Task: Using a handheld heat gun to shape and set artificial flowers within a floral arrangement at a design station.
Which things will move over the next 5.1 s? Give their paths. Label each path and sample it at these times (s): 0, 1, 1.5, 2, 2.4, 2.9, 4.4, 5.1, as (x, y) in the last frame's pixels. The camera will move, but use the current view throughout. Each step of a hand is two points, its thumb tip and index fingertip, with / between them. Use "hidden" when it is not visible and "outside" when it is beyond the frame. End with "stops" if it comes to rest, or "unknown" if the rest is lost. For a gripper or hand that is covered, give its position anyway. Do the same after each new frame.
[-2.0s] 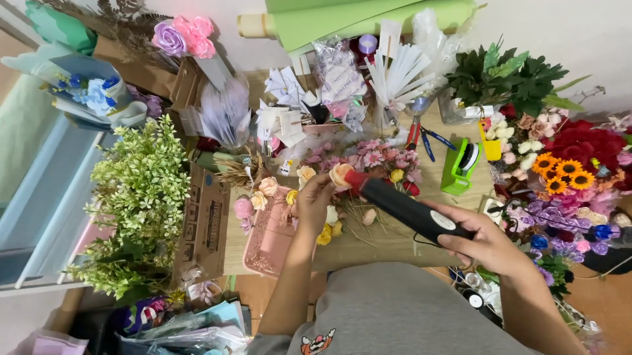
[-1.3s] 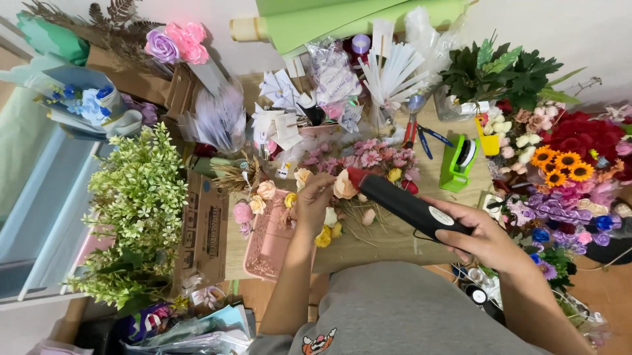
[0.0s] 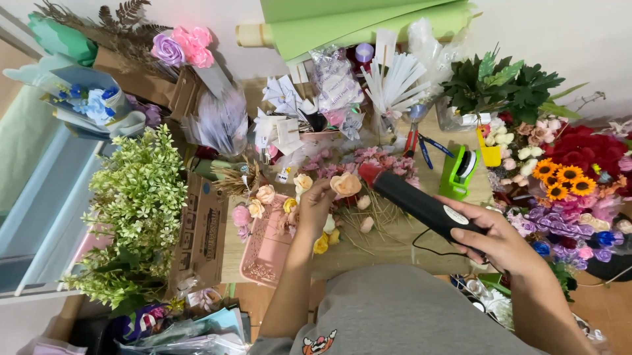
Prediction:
black heat gun with red nozzle: (421, 205) (415, 217) (430, 205) (429, 215) (422, 216) (417, 213) (374, 217) (396, 204)
large peach artificial rose: (345, 184) (346, 193) (350, 192) (337, 169) (344, 167) (343, 170) (322, 170) (328, 178)
left hand: (335, 192)/(339, 181) (336, 195)/(339, 186) (338, 198)/(340, 181) (336, 183)/(336, 170) (343, 185)/(341, 170) (342, 186)/(342, 174) (309, 181)/(309, 172) (316, 184)/(321, 175)
right hand: (454, 233)/(437, 197) (447, 242)/(428, 209) (460, 237)/(450, 199) (462, 245)/(447, 206) (454, 248)/(440, 210) (448, 245)/(434, 207) (403, 252)/(393, 210) (425, 237)/(413, 194)

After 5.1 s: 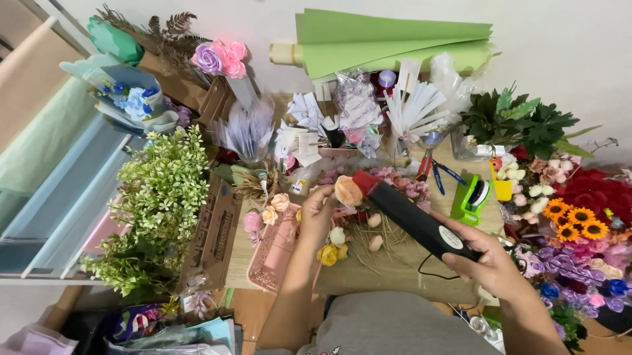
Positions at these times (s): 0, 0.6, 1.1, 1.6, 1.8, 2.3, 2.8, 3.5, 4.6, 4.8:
black heat gun with red nozzle: (415, 220) (417, 219) (432, 215) (451, 224) (454, 231) (475, 207) (428, 216) (407, 217) (393, 222) (400, 218)
large peach artificial rose: (348, 190) (356, 194) (362, 196) (375, 205) (381, 211) (367, 204) (332, 202) (339, 206) (325, 201) (321, 196)
left hand: (335, 195)/(342, 187) (347, 197)/(354, 194) (352, 198)/(359, 199) (361, 205)/(369, 208) (367, 210)/(375, 214) (362, 210)/(365, 197) (327, 210)/(331, 196) (325, 210)/(330, 198) (320, 205)/(324, 196) (315, 201)/(316, 189)
right hand: (442, 255)/(432, 212) (445, 253)/(432, 212) (465, 252)/(455, 215) (486, 255)/(472, 217) (490, 259)/(469, 222) (516, 240)/(491, 199) (469, 249)/(446, 207) (439, 248)/(424, 211) (424, 250)/(407, 214) (430, 247)/(414, 209)

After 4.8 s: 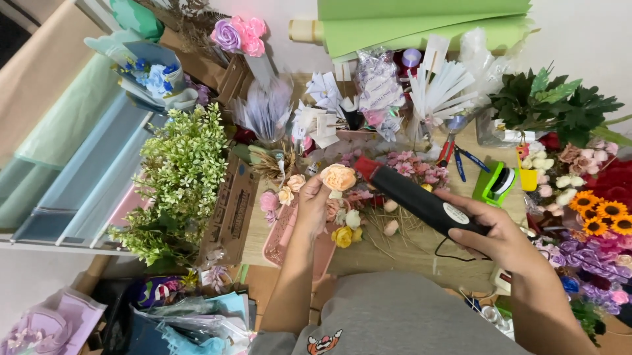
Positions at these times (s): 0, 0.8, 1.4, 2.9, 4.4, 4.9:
black heat gun with red nozzle: (421, 201) (412, 215) (420, 208) (426, 217) (451, 222) (445, 221)
large peach artificial rose: (338, 177) (346, 178) (345, 183) (347, 186) (358, 180) (357, 182)
left hand: (332, 182)/(333, 171) (333, 180)/(338, 172) (335, 185)/(339, 173) (346, 187)/(347, 178) (343, 178)/(347, 174) (347, 185)/(350, 181)
right hand: (451, 232)/(436, 192) (447, 246)/(430, 207) (451, 243)/(436, 200) (454, 256)/(439, 208) (483, 260)/(462, 213) (476, 259)/(456, 209)

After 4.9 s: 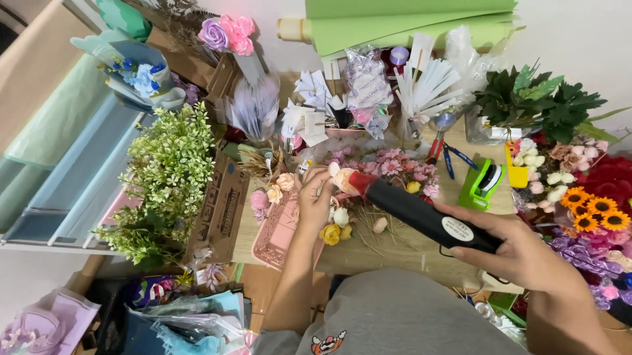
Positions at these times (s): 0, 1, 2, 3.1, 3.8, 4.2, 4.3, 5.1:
black heat gun with red nozzle: (425, 217) (411, 202) (419, 203) (413, 200) (408, 223) (405, 214) (414, 209) (434, 223)
large peach artificial rose: (343, 178) (343, 187) (338, 180) (331, 160) (338, 171) (339, 186) (342, 186) (359, 185)
left hand: (333, 182)/(336, 178) (333, 184)/(340, 186) (329, 181)/(338, 179) (330, 177)/(327, 168) (325, 180)/(324, 171) (330, 186)/(332, 181) (330, 189)/(333, 183) (348, 191)/(354, 186)
right hand: (453, 254)/(435, 205) (445, 232)/(423, 190) (451, 231)/(427, 194) (444, 235)/(432, 193) (440, 257)/(423, 215) (436, 251)/(422, 206) (442, 245)/(428, 199) (465, 256)/(451, 215)

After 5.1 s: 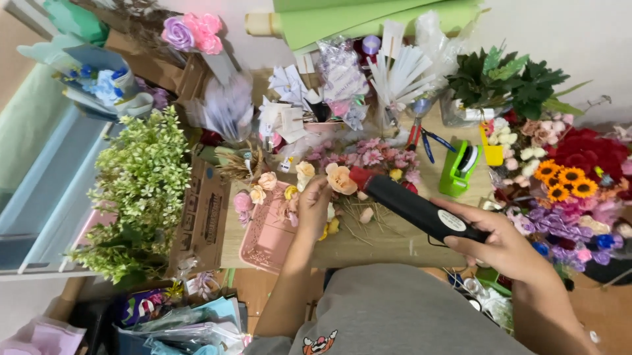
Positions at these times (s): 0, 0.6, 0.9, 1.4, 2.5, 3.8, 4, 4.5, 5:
black heat gun with red nozzle: (417, 210) (462, 209) (445, 204) (432, 190) stops
large peach artificial rose: (341, 178) (389, 190) (392, 197) (374, 195) (312, 205) (266, 215) (270, 215) stops
left hand: (331, 185)/(336, 180) (381, 188)/(390, 191) (386, 196)/(395, 196) (363, 195)/(372, 191) (311, 206)/(318, 200) (263, 215)/(269, 210) (260, 216)/(265, 210) (269, 216)/(275, 212) (268, 217)/(273, 212)
right hand: (449, 239)/(432, 200) (473, 231)/(476, 213) (448, 215)/(457, 207) (433, 207)/(450, 198) (311, 238)/(303, 217) (271, 249)/(264, 205) (283, 231)/(281, 192) (278, 255)/(272, 217) (268, 250)/(265, 222)

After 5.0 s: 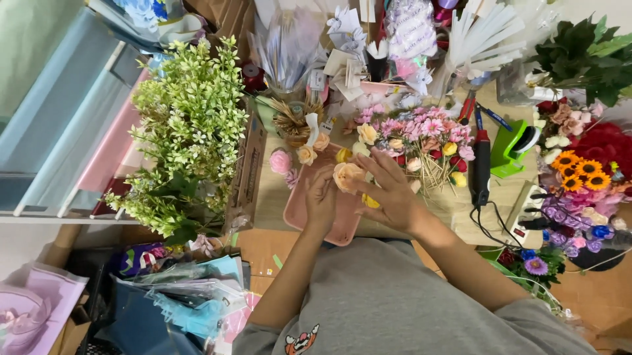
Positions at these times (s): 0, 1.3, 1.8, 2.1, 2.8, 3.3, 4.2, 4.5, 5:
large peach artificial rose: (349, 177) (368, 182) (337, 137) (335, 142) (335, 133) (333, 143) (346, 145) stops
left hand: (336, 177)/(342, 173) (348, 199)/(348, 181) (296, 205)/(297, 196) (299, 204)/(301, 197) (299, 204)/(302, 197) (300, 203)/(303, 198) (396, 167)/(399, 159) (418, 184)/(414, 181) (422, 202)/(420, 199)
right hand: (351, 213)/(348, 182) (362, 196)/(355, 152) (330, 149)/(324, 111) (328, 152)/(323, 119) (331, 143)/(325, 113) (329, 157)/(326, 113) (476, 151)/(480, 136) (481, 174)/(483, 162) (440, 150)/(441, 147)

